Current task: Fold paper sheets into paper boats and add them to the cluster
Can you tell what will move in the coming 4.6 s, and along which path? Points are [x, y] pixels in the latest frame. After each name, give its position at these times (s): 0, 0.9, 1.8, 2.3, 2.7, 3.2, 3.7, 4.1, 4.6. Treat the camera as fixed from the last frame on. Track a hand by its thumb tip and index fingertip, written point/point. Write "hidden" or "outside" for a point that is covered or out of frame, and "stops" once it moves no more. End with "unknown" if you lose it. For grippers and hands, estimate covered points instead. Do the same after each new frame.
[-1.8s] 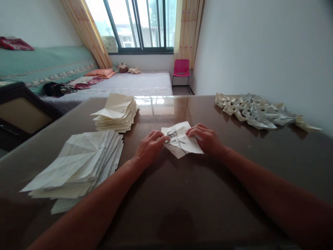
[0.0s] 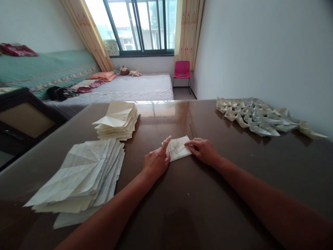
white paper sheet: [177, 148] [177, 148] [178, 147] [178, 145] [175, 141] [178, 142] [173, 140] stops
left hand: [168, 154]/[170, 138] [172, 157]/[177, 153] [177, 164]/[183, 156] [175, 157]/[176, 154] [172, 154]/[175, 150] [167, 155]/[170, 150] [169, 151]/[169, 150] [172, 155]/[171, 145] [170, 151]/[171, 147]
right hand: [189, 147]/[185, 146] [189, 145]/[185, 144] [184, 173]/[180, 153] [187, 157]/[186, 154] [183, 149]/[179, 144] [186, 159]/[186, 151] [183, 143]/[177, 139] [178, 153]/[176, 149] [181, 149]/[182, 146]

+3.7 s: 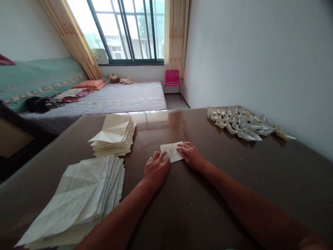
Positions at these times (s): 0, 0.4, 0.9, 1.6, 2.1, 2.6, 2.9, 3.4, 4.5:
left hand: [169, 163]/[169, 161] [172, 166]/[170, 156] [170, 162]/[170, 157] [171, 162]/[172, 157] [170, 161]/[170, 155] [169, 161]/[172, 157] [171, 164]/[173, 160] [167, 155]/[166, 144] [170, 158]/[171, 157]
right hand: [182, 153]/[176, 150] [178, 164]/[175, 159] [180, 160]/[181, 156] [180, 158]/[180, 158] [183, 155]/[179, 154] [182, 164]/[174, 158] [183, 160]/[178, 160] [180, 151]/[180, 147] [179, 151]/[177, 151]

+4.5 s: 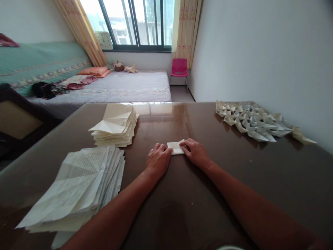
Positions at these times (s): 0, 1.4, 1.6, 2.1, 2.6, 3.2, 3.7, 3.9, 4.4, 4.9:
left hand: [172, 153]/[173, 152] [174, 160]/[173, 155] [176, 160]/[177, 154] [175, 160]/[175, 155] [173, 159]/[172, 155] [172, 156]/[171, 153] [171, 154]/[170, 146] [171, 154]/[172, 142] [175, 158]/[178, 152] [176, 159]/[179, 156]
right hand: [182, 147]/[180, 146] [182, 147]/[181, 146] [183, 147]/[181, 145] [182, 159]/[179, 155] [187, 159]/[186, 159] [188, 158]/[186, 158] [185, 152]/[181, 144] [186, 151]/[181, 143] [183, 149]/[179, 148] [187, 149]/[183, 150]

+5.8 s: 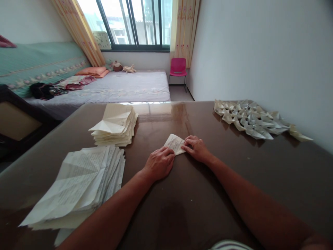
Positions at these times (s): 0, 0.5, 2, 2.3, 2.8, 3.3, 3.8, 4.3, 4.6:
left hand: [174, 159]/[176, 158] [174, 160]/[177, 158] [178, 161]/[179, 158] [177, 161]/[178, 159] [177, 161]/[179, 157] [169, 156]/[176, 148] [177, 163]/[179, 163] [174, 155]/[173, 156] [174, 152]/[171, 154]
right hand: [182, 147]/[185, 149] [182, 148]/[185, 148] [183, 147]/[182, 145] [183, 156]/[179, 151] [188, 157]/[183, 152] [186, 152]/[179, 146] [184, 155]/[180, 151] [184, 156]/[180, 156] [182, 157]/[182, 157]

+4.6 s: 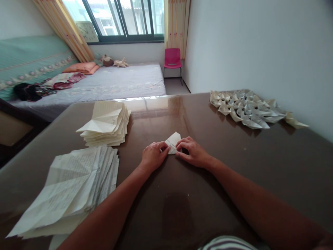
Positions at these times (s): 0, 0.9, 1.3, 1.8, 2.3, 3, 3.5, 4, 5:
left hand: [169, 148]/[167, 150] [171, 146]/[167, 148] [171, 146]/[169, 147] [170, 158]/[175, 152] [172, 160]/[178, 151] [172, 160]/[179, 151] [174, 160]/[183, 152] [172, 157]/[180, 151] [165, 150]/[170, 147]
right hand: [178, 153]/[178, 153] [176, 150]/[179, 153] [176, 149]/[179, 152] [179, 147]/[180, 149] [182, 148]/[177, 148] [181, 148]/[176, 147] [181, 145]/[176, 138] [180, 156]/[177, 145] [179, 154]/[175, 148]

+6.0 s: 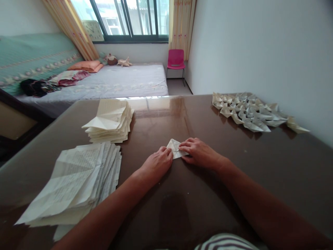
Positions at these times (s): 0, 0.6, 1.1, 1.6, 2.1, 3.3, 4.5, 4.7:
left hand: [171, 160]/[172, 158] [174, 161]/[170, 156] [172, 157]/[171, 157] [170, 151]/[170, 153] [169, 150]/[168, 151] [176, 156]/[183, 149] [172, 158]/[176, 151] [171, 158]/[174, 153]
right hand: [184, 158]/[178, 152] [185, 153]/[183, 153] [187, 150]/[180, 149] [186, 146]/[181, 146] [185, 144]/[185, 145] [189, 136]/[189, 138] [183, 156]/[176, 153] [189, 153]/[185, 152]

